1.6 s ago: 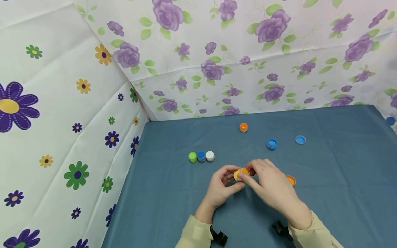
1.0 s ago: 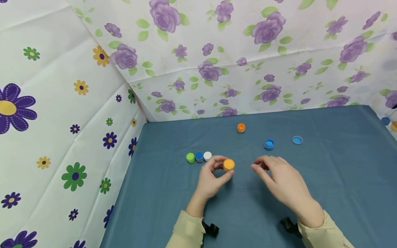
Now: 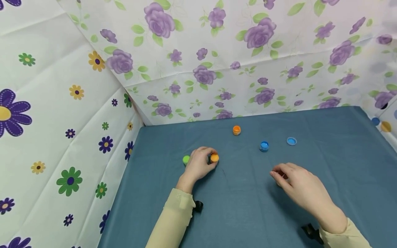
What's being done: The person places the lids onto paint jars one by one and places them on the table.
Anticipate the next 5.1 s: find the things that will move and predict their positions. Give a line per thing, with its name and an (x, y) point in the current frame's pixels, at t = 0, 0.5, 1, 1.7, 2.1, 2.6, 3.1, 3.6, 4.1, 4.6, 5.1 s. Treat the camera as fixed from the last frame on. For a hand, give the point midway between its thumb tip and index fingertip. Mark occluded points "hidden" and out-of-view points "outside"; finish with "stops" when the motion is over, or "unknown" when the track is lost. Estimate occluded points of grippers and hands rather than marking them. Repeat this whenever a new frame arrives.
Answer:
orange paint jar: (236, 130) (236, 130) (236, 130) (236, 130) (236, 131) (233, 136) (228, 168) (230, 175) (229, 175) (231, 170) (237, 175)
orange jar lid: (281, 181) (281, 181) (281, 181) (281, 181) (281, 181) (281, 181) (281, 181) (280, 182) (280, 181) (268, 171) (247, 173)
left hand: (215, 157) (214, 157) (228, 140) (233, 130) (233, 130) (233, 134) (224, 166) (224, 175) (223, 175) (225, 171) (231, 175)
right hand: (266, 173) (267, 175) (271, 170) (273, 172) (273, 174) (280, 174) (273, 179) (270, 183) (269, 180) (261, 170) (242, 171)

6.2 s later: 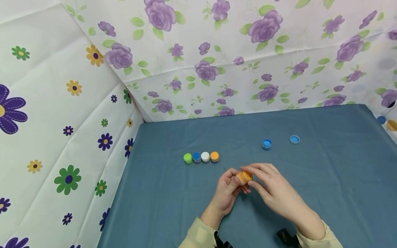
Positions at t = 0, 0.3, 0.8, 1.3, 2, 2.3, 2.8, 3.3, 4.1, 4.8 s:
left hand: (237, 176) (238, 177) (241, 178) (237, 175) (241, 180) (244, 181) (236, 177) (237, 178) (241, 181) (249, 180)

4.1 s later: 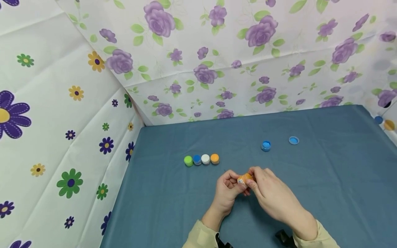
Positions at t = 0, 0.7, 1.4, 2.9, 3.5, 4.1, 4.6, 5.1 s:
orange paint jar: (244, 180) (249, 181) (228, 155) (223, 158) stops
orange jar lid: (249, 177) (250, 179) (229, 153) (224, 156) stops
light blue paint jar: (266, 146) (266, 146) (266, 146) (266, 146) (267, 146) (248, 150) (229, 167) (227, 168)
left hand: (241, 181) (248, 181) (229, 154) (262, 144) (262, 144) (247, 148) (228, 166) (226, 167)
right hand: (242, 176) (243, 175) (264, 169) (272, 169) (275, 172) (282, 168) (287, 144) (288, 140)

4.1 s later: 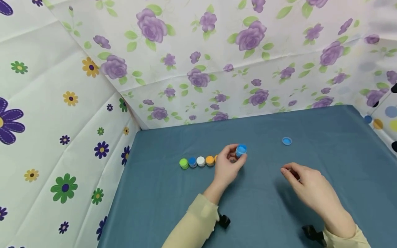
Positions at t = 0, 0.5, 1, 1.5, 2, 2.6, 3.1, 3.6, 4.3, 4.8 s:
light blue paint jar: (241, 151) (222, 168) (220, 170) (220, 170) (221, 170) (223, 171) (224, 174) (225, 175) stops
light blue jar lid: (287, 141) (287, 141) (286, 141) (287, 148) (255, 156) (233, 165) (229, 172) (231, 174) stops
left hand: (240, 150) (222, 167) (220, 169) (220, 169) (221, 169) (223, 171) (224, 172) (226, 175) stops
right hand: (275, 168) (280, 145) (282, 140) (282, 147) (247, 155) (228, 163) (225, 170) (226, 175) (227, 176) (228, 178)

